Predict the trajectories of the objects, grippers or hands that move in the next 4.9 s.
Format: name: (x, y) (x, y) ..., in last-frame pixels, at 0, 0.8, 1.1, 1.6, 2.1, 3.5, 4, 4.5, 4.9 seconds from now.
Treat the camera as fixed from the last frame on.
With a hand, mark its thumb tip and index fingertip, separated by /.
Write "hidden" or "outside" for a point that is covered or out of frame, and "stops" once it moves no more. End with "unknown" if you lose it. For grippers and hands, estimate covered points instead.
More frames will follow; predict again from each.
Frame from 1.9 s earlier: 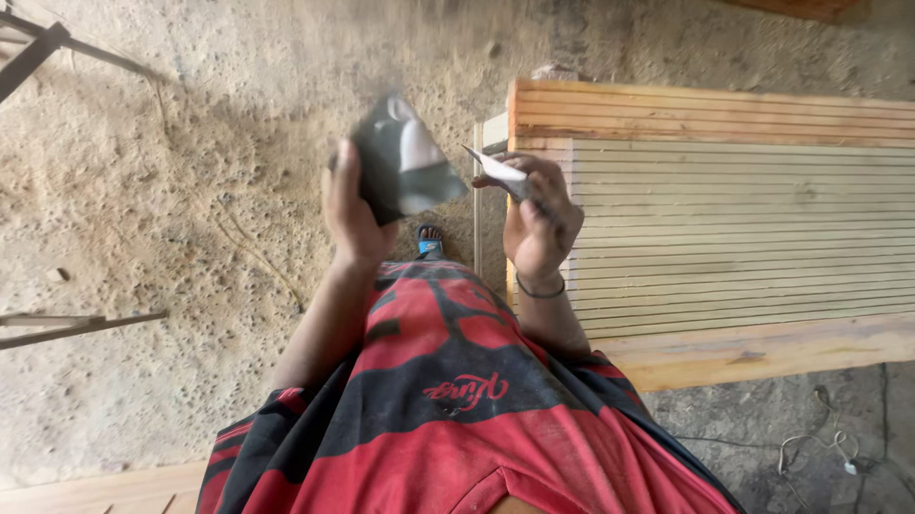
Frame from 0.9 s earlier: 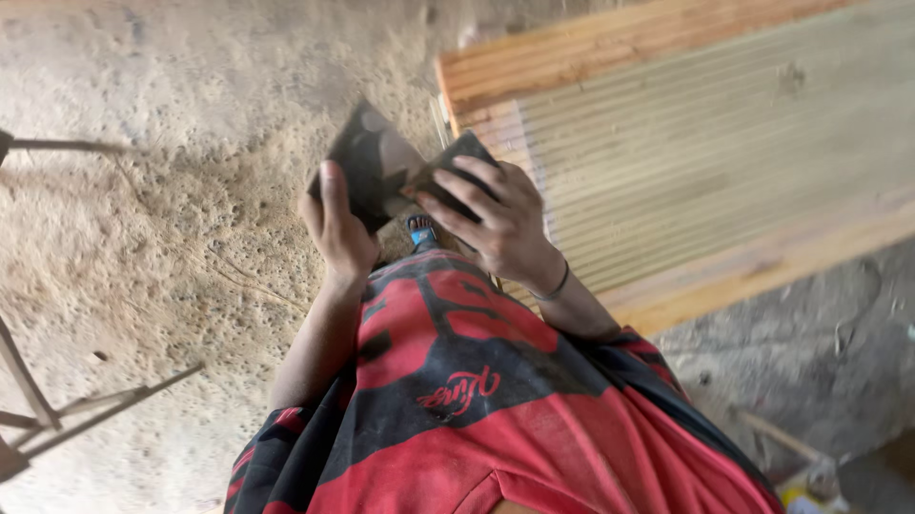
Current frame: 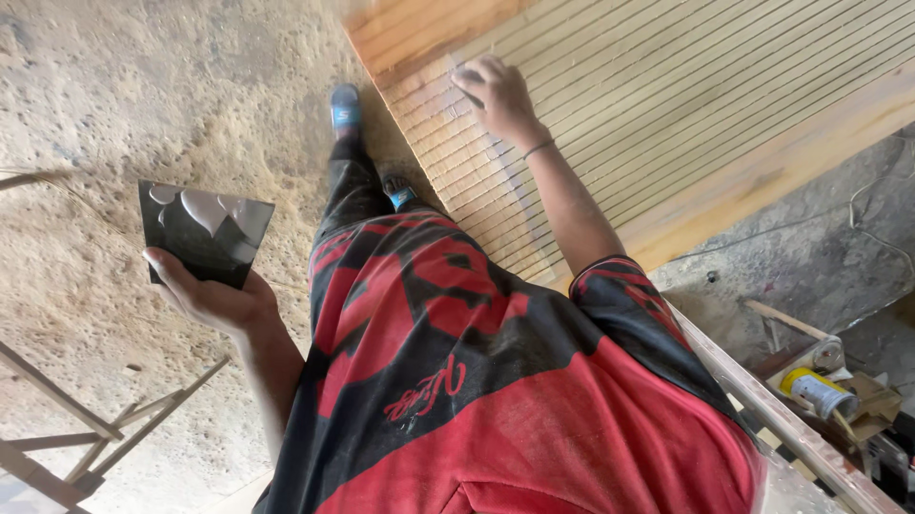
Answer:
wide metal scraper plate with putty: (202, 234) (206, 205) (207, 209) (214, 205) (292, 138) (436, 169) (456, 302) (515, 413) (652, 439)
small metal putty scraper: (466, 81) (453, 77) (451, 84) (433, 78) (420, 62) (577, 219) (538, 352) (545, 454) (702, 512)
left hand: (147, 264)/(167, 234) (211, 211)/(156, 205) (151, 229)/(177, 209) (159, 227)/(184, 205) (238, 139)/(267, 127) (401, 165)/(403, 136) (424, 304)/(434, 292) (514, 444)/(482, 422) (641, 443)/(640, 426)
right hand: (471, 94)/(453, 80) (454, 93)/(431, 74) (453, 91)/(437, 77) (442, 80)/(422, 64) (443, 89)/(419, 67) (564, 239)/(562, 222) (510, 375)/(510, 362) (537, 470)/(527, 463) outside

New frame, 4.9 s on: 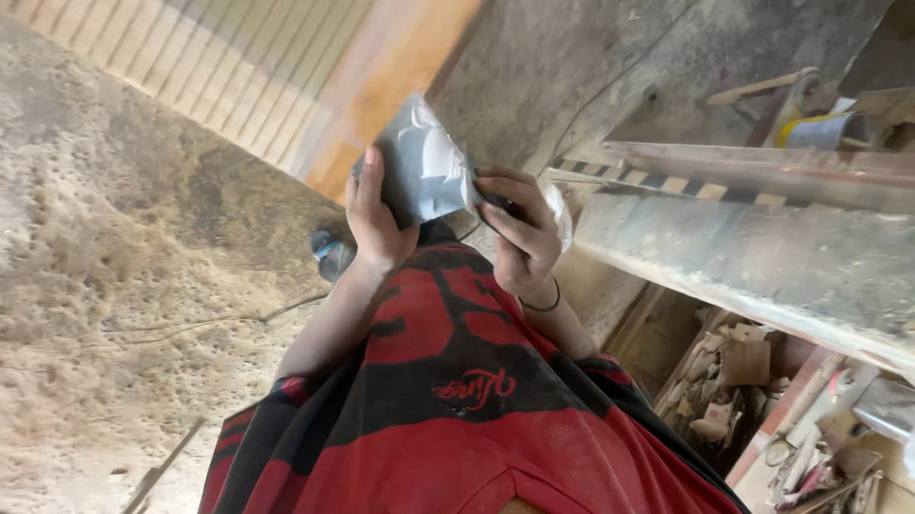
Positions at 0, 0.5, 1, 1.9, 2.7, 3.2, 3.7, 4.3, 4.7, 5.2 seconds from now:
wide metal scraper plate with putty: (419, 163) (419, 114) (258, 62) (215, 169) (243, 161) (250, 150) (257, 149) (262, 138) (266, 131) (270, 126)
small metal putty scraper: (489, 197) (536, 99) (412, 61) (380, 17) (387, 18) (389, 11) (391, 5) outside outside outside
left hand: (413, 179)/(378, 146) (388, 151)/(382, 111) (269, 101)/(218, 91) (178, 197)/(196, 192) (198, 182)/(221, 183) (207, 171)/(227, 170) (242, 165)/(218, 176) (228, 159)/(241, 157) (227, 153)/(248, 154) (230, 146)/(252, 146)
right hand: (499, 220)/(484, 205) (525, 130)/(503, 115) (435, 59)/(403, 44) (386, 46)/(357, 29) (399, 41)/(368, 27) (406, 28)/(371, 15) (408, 22)/(376, 12) (415, 9)/(384, 1) outside outside

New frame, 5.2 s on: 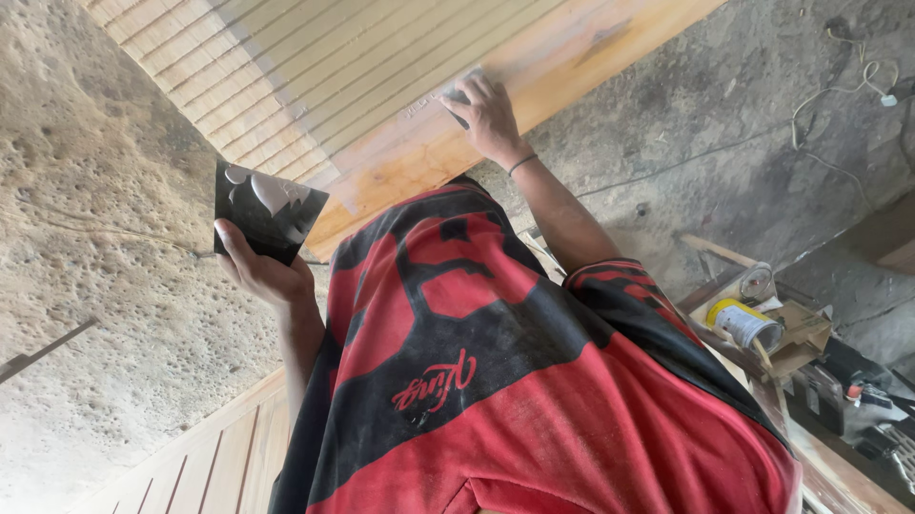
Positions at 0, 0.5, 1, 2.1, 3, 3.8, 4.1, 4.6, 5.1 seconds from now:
wide metal scraper plate with putty: (266, 211) (274, 207) (282, 208) (285, 210) (296, 202) (306, 198) (288, 212) (271, 217) (320, 192)
small metal putty scraper: (460, 100) (464, 94) (469, 87) (488, 78) (505, 72) (477, 88) (409, 132) (451, 109) (507, 65)
left hand: (217, 232)/(241, 218) (227, 228)/(243, 215) (286, 220)/(237, 211) (245, 233)/(262, 221) (253, 220)/(272, 213) (258, 213)/(274, 204) (241, 231)/(260, 219) (225, 236)/(242, 221) (278, 205)/(290, 199)
right hand: (464, 116)/(440, 98) (472, 114)/(446, 95) (477, 105)/(449, 86) (491, 94)/(469, 78) (510, 87)/(486, 69) (480, 97)/(473, 72) (410, 146)/(405, 111) (455, 122)/(436, 107) (514, 83)/(491, 59)

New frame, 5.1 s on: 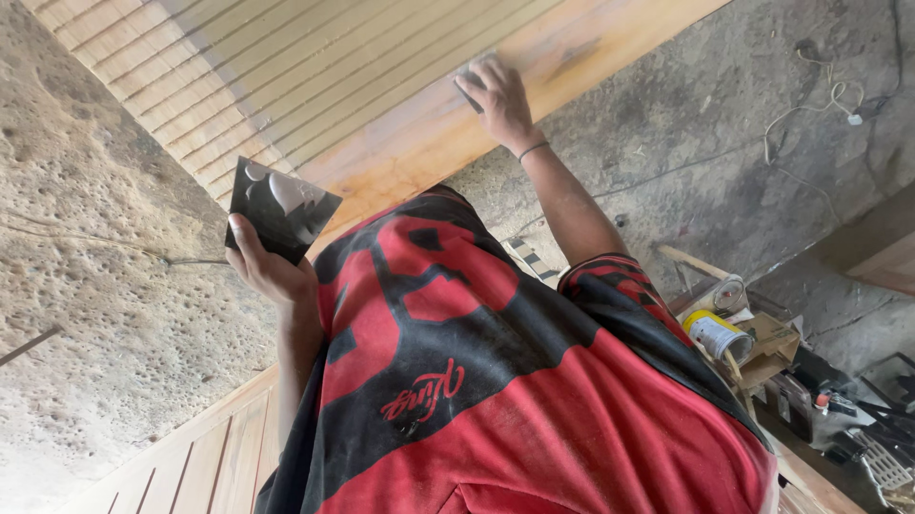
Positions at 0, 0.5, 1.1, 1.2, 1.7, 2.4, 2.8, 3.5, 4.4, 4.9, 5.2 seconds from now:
wide metal scraper plate with putty: (277, 210) (282, 201) (309, 172) (312, 167) (303, 171) (287, 164) (290, 187) (326, 167) (330, 163) stops
small metal putty scraper: (475, 83) (482, 80) (479, 83) (471, 89) (403, 174) (420, 178) (484, 95) (471, 81) (493, 68) (502, 61) (504, 57)
left hand: (230, 223)/(246, 216) (233, 213)/(250, 205) (254, 182)/(268, 168) (259, 177)/(272, 157) (257, 177)/(293, 153) (234, 172)/(267, 143) (268, 204)/(242, 185) (308, 191)/(280, 169) (314, 188)/(282, 164) (317, 187)/(286, 161) (307, 180)/(282, 154)
right hand: (483, 101)/(459, 77) (488, 90)/(465, 72) (489, 92)/(478, 52) (492, 94)/(478, 55) (403, 209)/(371, 195) (422, 181)/(398, 171) (480, 111)/(465, 92) (472, 105)/(454, 83) (498, 86)/(473, 65) (505, 86)/(483, 62) (511, 81)/(487, 58)

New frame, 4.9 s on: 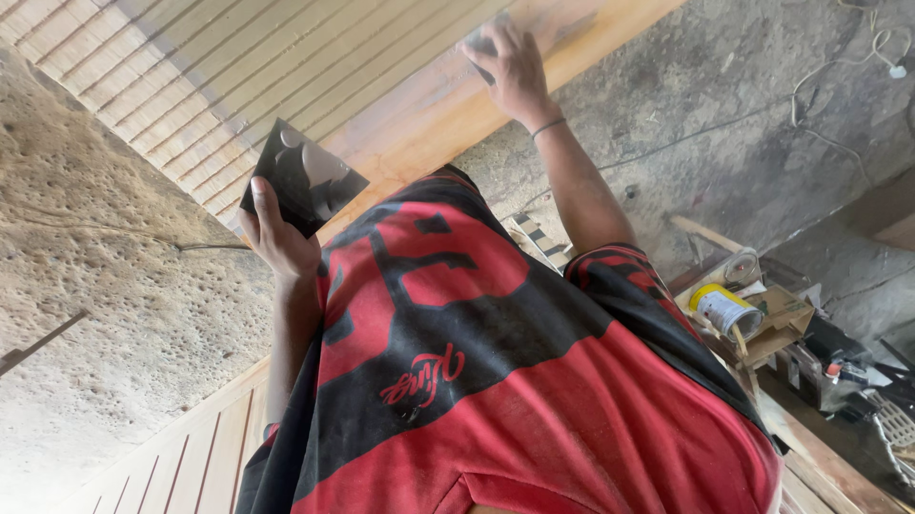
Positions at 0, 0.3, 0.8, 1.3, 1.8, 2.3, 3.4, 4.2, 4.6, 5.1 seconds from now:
wide metal scraper plate with putty: (303, 178) (301, 175) (304, 177) (304, 177) (309, 170) (309, 169) (270, 192) (223, 243) (181, 274) (149, 287)
small metal putty scraper: (486, 50) (488, 45) (500, 47) (506, 36) (513, 34) (522, 37) (402, 107) (213, 311) (238, 316) (238, 302)
left hand: (293, 206)/(257, 185) (282, 198)/(253, 176) (281, 196)/(254, 171) (277, 197)/(264, 170) (294, 188)/(261, 169) (292, 189)/(260, 166) (215, 203)/(239, 173) (156, 251)/(190, 215) (106, 286)/(131, 251) (93, 295)/(151, 280)
right hand: (492, 76)/(466, 53) (497, 70)/(470, 47) (507, 65)/(478, 47) (513, 58)/(485, 38) (516, 55)/(492, 37) (523, 55)/(503, 35) (405, 115)/(400, 95) (269, 322)/(218, 329) (261, 329)/(218, 327) (245, 327)/(197, 319)

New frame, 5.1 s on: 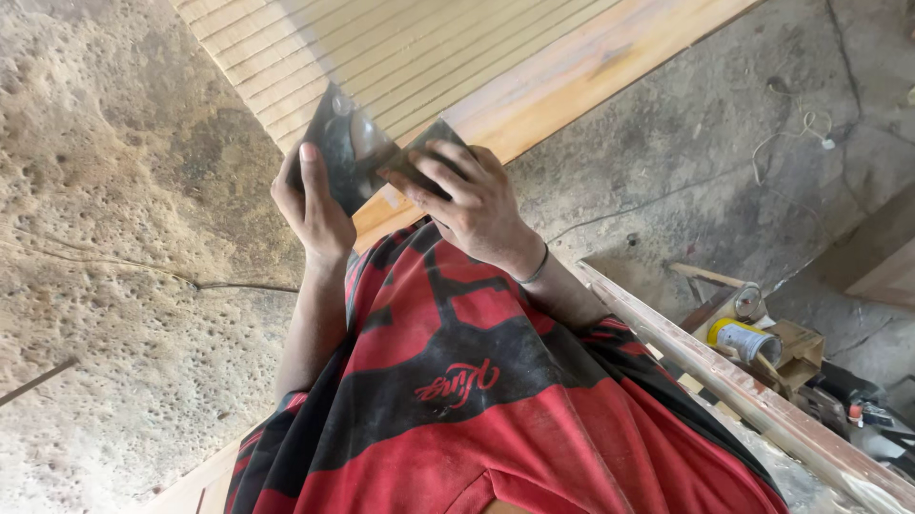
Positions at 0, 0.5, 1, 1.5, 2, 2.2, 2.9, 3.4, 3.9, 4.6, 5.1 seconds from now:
wide metal scraper plate with putty: (340, 151) (378, 86) (558, 20) (627, 64) (623, 59) (584, 44) (627, 98) (606, 105) (619, 77) outside outside
small metal putty scraper: (426, 163) (516, 73) outside (722, 37) (690, 66) outside outside hidden hidden outside outside
left hand: (303, 142)/(335, 153) (338, 93)/(344, 79) (524, 22)/(531, 2) (611, 57)/(609, 49) (608, 72)/(598, 55) (581, 59)/(551, 44) (643, 95)/(596, 110) (618, 104)/(583, 127) (627, 77)/(592, 91) outside outside
right hand: (420, 198)/(389, 175) (527, 95)/(504, 76) outside (708, 73)/(697, 54) (692, 92)/(677, 83) outside outside outside outside outside outside

